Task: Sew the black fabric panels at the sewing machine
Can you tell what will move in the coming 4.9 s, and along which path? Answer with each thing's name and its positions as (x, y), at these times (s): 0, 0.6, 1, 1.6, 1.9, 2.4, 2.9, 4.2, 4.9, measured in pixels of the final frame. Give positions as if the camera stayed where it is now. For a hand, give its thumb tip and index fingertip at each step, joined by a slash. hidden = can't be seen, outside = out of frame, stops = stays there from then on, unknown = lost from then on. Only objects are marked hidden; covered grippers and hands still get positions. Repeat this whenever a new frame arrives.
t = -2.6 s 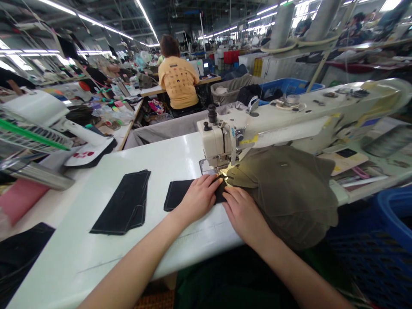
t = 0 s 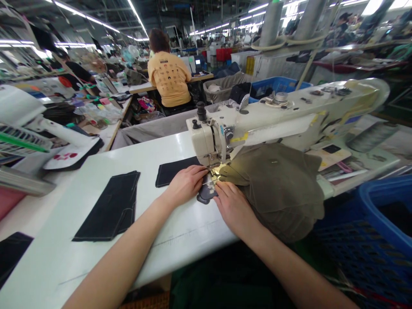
black fabric panel: (184, 171) (177, 182) (213, 216) (213, 216) (213, 213) (209, 201) (205, 191) (116, 199) (109, 205)
black and olive fabric panel: (277, 186) (277, 186) (277, 186) (277, 186) (277, 186) (277, 186) (277, 186) (276, 183) (270, 193)
left hand: (202, 178)/(210, 173) (196, 180)/(205, 175) (212, 189)/(215, 182) (211, 188)/(213, 181) (209, 189)/(213, 181) (213, 212)/(220, 203) (209, 200)/(217, 193) (119, 192)/(106, 189) (241, 213)/(260, 191)
right hand: (216, 197)/(212, 188) (216, 197)/(212, 189) (217, 201)/(212, 193) (217, 200)/(212, 192) (218, 203)/(214, 194) (221, 209)/(214, 199) (218, 200)/(213, 192) (248, 207)/(249, 186) (252, 216)/(252, 218)

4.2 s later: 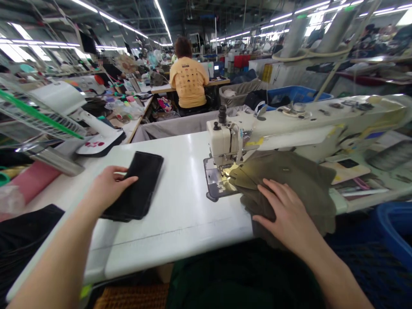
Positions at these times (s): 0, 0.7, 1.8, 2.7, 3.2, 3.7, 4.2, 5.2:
black fabric panel: (136, 185) (130, 190) stops
black and olive fabric panel: (286, 191) (280, 198) (207, 199) (202, 200) (203, 200) (203, 200) (205, 204) (207, 203)
left hand: (139, 179)/(129, 176) (250, 212)/(271, 193) (185, 197)/(184, 202) (185, 199)/(180, 203) (185, 199)/(180, 203) (186, 199)/(180, 204) (179, 201)/(179, 197) (183, 203)/(189, 199)
right hand: (255, 209)/(258, 190) (260, 217)/(260, 218) (236, 204)/(239, 191) (228, 198)/(222, 195) (230, 200)/(223, 194) (230, 199)/(224, 195) (230, 199)/(226, 198) (226, 200)/(223, 199)

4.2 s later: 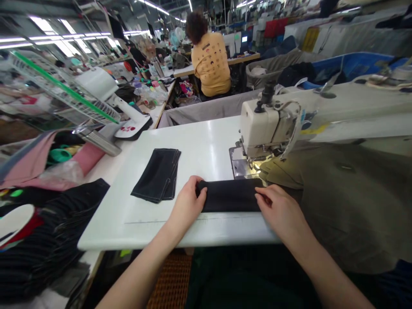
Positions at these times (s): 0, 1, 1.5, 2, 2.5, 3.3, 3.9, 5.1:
black and olive fabric panel: (230, 195) (232, 194) (235, 172) (238, 164) (239, 162) (238, 160) (238, 156) (220, 180)
left hand: (203, 188)/(203, 184) (207, 190)/(213, 187) (238, 165)/(241, 155) (244, 182)/(251, 176) (244, 176)/(250, 170) (244, 179)/(252, 175) (245, 181)/(252, 176) (247, 181)/(253, 174)
right hand: (260, 194)/(254, 192) (255, 195)/(251, 192) (248, 208)/(244, 199) (253, 200)/(248, 189) (254, 194)/(250, 183) (253, 190)/(249, 184) (253, 190)/(249, 182) (253, 188)/(249, 180)

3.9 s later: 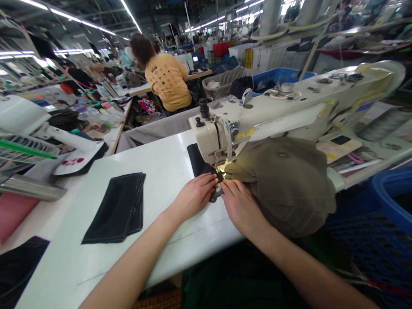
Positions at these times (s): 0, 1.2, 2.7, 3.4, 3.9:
black and olive fabric panel: (203, 167) (191, 195) (187, 181) (185, 176) (186, 175)
left hand: (213, 189)/(220, 182) (216, 188)/(221, 180) (214, 187)/(219, 180) (211, 179)/(218, 176) (201, 178)/(215, 172)

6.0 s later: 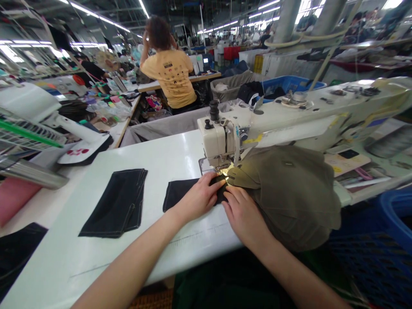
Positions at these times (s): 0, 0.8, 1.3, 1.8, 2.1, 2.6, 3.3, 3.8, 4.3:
black and olive fabric panel: (191, 192) (194, 191) (192, 172) (191, 198) (219, 223) (222, 221) (219, 211) (213, 197) (212, 195)
left hand: (213, 193)/(226, 183) (220, 208)/(228, 199) (210, 183)/(220, 179) (206, 183)/(215, 179) (220, 194)/(223, 186) (222, 191)/(224, 183) (222, 211)/(227, 199) (219, 197)/(223, 187) (217, 197)/(221, 185)
right hand: (225, 202)/(221, 196) (227, 205)/(222, 195) (223, 199)/(220, 190) (224, 200)/(218, 192) (224, 204)/(219, 194) (226, 202)/(221, 192) (230, 212)/(225, 201) (226, 200)/(221, 191) (227, 202)/(221, 192)

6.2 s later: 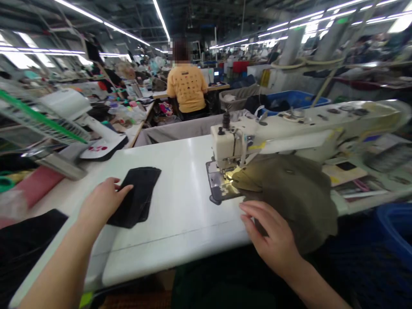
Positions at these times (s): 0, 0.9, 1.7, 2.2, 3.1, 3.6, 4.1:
black and olive fabric panel: (291, 196) (284, 200) (281, 211) (212, 227) (205, 206) stops
left hand: (134, 182)/(125, 182) (249, 212)/(256, 203) (261, 208)/(271, 206) (180, 242)/(194, 240) (187, 203)/(180, 211) (186, 203)/(176, 213) (187, 203)/(176, 212)
right hand: (248, 217)/(241, 206) (281, 209)/(277, 203) (274, 225)/(273, 203) (243, 250)/(219, 230) (233, 203)/(227, 197) (233, 203)/(228, 199) (235, 203)/(231, 207)

